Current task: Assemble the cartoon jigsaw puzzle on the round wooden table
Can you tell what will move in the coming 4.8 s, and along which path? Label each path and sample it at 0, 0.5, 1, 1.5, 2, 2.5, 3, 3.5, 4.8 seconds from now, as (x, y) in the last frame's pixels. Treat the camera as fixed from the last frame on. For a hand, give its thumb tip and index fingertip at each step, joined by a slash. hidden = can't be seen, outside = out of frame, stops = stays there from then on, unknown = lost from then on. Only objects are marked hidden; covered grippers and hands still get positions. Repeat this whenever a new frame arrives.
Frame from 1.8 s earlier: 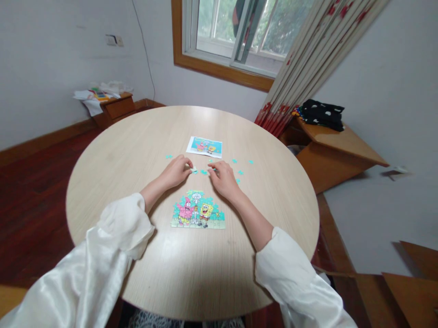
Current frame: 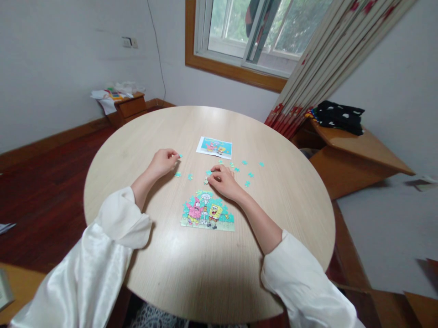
left hand: (179, 157)/(179, 160) (179, 157)/(178, 160) (186, 163)/(183, 163) (191, 181)/(190, 176) (186, 179)/(188, 176) (166, 149)/(170, 152) (174, 159)/(173, 148) (174, 163)/(174, 150) (172, 159)/(169, 151)
right hand: (208, 178)/(210, 186) (208, 180)/(211, 187) (213, 176)/(216, 182) (212, 175)/(216, 181) (213, 175)/(216, 182) (213, 176)/(216, 182) (245, 160)/(246, 169) (222, 167)/(219, 162) (216, 194)/(211, 184)

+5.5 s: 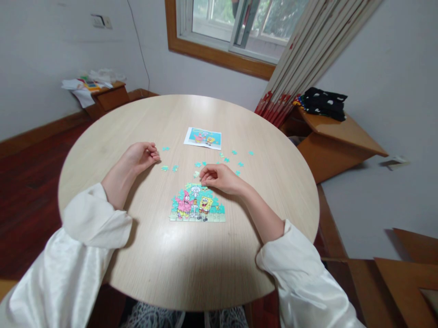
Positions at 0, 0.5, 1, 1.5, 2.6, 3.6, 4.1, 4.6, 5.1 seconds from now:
turquoise puzzle piece: (241, 164) (241, 164) (241, 164) (241, 164) (241, 164) (241, 164) (240, 165) (239, 175) (224, 180)
right hand: (201, 184)/(201, 180) (201, 185)/(202, 182) (202, 187)/(203, 187) (204, 182)/(203, 181) (236, 157)/(234, 157) (251, 157)/(248, 156) (243, 164)/(240, 165) (238, 177)/(235, 176) (223, 181)/(223, 182)

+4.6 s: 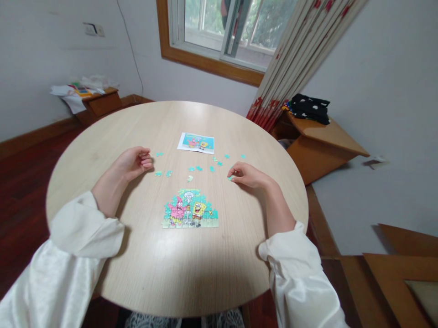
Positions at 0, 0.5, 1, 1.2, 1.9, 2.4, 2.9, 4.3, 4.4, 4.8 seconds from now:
turquoise puzzle piece: (231, 178) (217, 183) (219, 183) (219, 183) (203, 192) (203, 193) (204, 193) (202, 180) (200, 180) (172, 164)
left hand: (150, 154)/(139, 151) (150, 154)/(139, 150) (149, 155)/(140, 151) (149, 155)/(139, 151) (150, 155)/(141, 150) (151, 154)/(140, 150) (151, 154)/(140, 150) (197, 177)/(195, 183) (200, 182)/(198, 187) (170, 164)/(170, 170)
right hand: (231, 180)/(228, 179) (216, 184)/(216, 186) (220, 184)/(218, 182) (221, 184)/(220, 184) (204, 194)/(206, 194) (206, 193)/(207, 193) (206, 194)/(206, 194) (202, 180)/(201, 179) (200, 182)/(198, 181) (230, 160)/(224, 159)

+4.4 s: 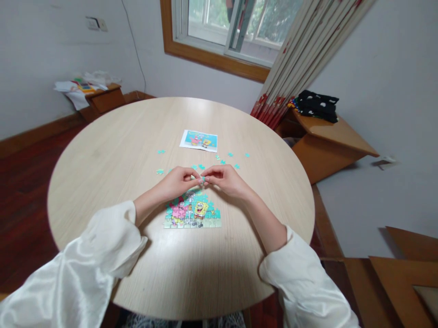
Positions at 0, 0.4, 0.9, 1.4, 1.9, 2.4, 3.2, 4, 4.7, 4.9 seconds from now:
turquoise puzzle piece: (203, 179) (174, 162) (170, 160) (169, 161) (167, 161) (167, 160) hidden hidden hidden hidden
turquoise puzzle piece: (195, 167) (195, 167) (195, 167) (195, 167) (193, 170) (193, 171) (204, 188) (205, 190) stops
left hand: (202, 181)/(200, 186) (172, 161)/(172, 168) (167, 160)/(165, 165) (167, 160)/(163, 164) (166, 157)/(162, 160) (165, 156)/(161, 158) (173, 158)/(168, 159) stops
right hand: (202, 181)/(200, 179) (234, 159)/(228, 158) (248, 162)/(241, 160) (233, 161)/(226, 160) (191, 171)/(191, 170) (193, 175)/(190, 171) (203, 191)/(204, 189) (204, 189)/(208, 190) stops

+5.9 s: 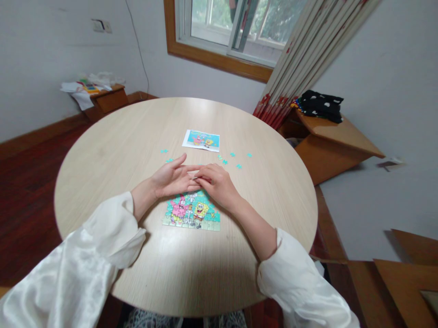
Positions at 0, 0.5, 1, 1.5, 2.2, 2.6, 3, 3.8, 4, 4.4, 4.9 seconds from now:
turquoise puzzle piece with white back: (194, 174) (200, 176) (200, 173) (215, 185) (214, 189) (215, 193) stops
left hand: (192, 155)/(202, 172) (199, 177)/(196, 177) (198, 173)/(193, 170) (204, 192)/(205, 194) (198, 196)/(196, 192) (196, 193)/(193, 189) stops
right hand: (197, 178)/(192, 181) (203, 174)/(196, 179) (199, 173)/(198, 177) (214, 184)/(217, 184) (214, 191)/(218, 189) (215, 192)/(217, 192) (212, 193)/(215, 192) (214, 197)/(213, 198) (214, 196)/(213, 198) (215, 193)/(215, 195) (214, 193)/(217, 195)

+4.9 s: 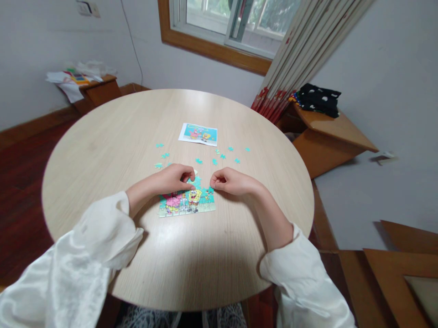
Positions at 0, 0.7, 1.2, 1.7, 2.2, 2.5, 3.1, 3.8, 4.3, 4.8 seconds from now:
turquoise puzzle piece with white back: (210, 190) (210, 192) (209, 194) (210, 193) (209, 193) (209, 194) (210, 193) (209, 193) (209, 189) (197, 173)
left hand: (193, 189)/(190, 184) (195, 186)/(193, 185) (200, 194)/(206, 198) (205, 195)/(197, 193) (203, 199)/(192, 190) (202, 199)/(192, 192) (203, 198)/(192, 192) (203, 195)/(195, 191) (204, 196)/(195, 192) (201, 178)/(197, 176)
right hand: (212, 187)/(214, 190) (213, 188)/(211, 193) (214, 181)/(215, 186) (215, 196)/(212, 193) (214, 196)/(211, 194) (214, 196)/(211, 193) (215, 194)/(211, 193) (216, 193)/(212, 193) (213, 192)/(210, 190) (194, 178)/(206, 173)

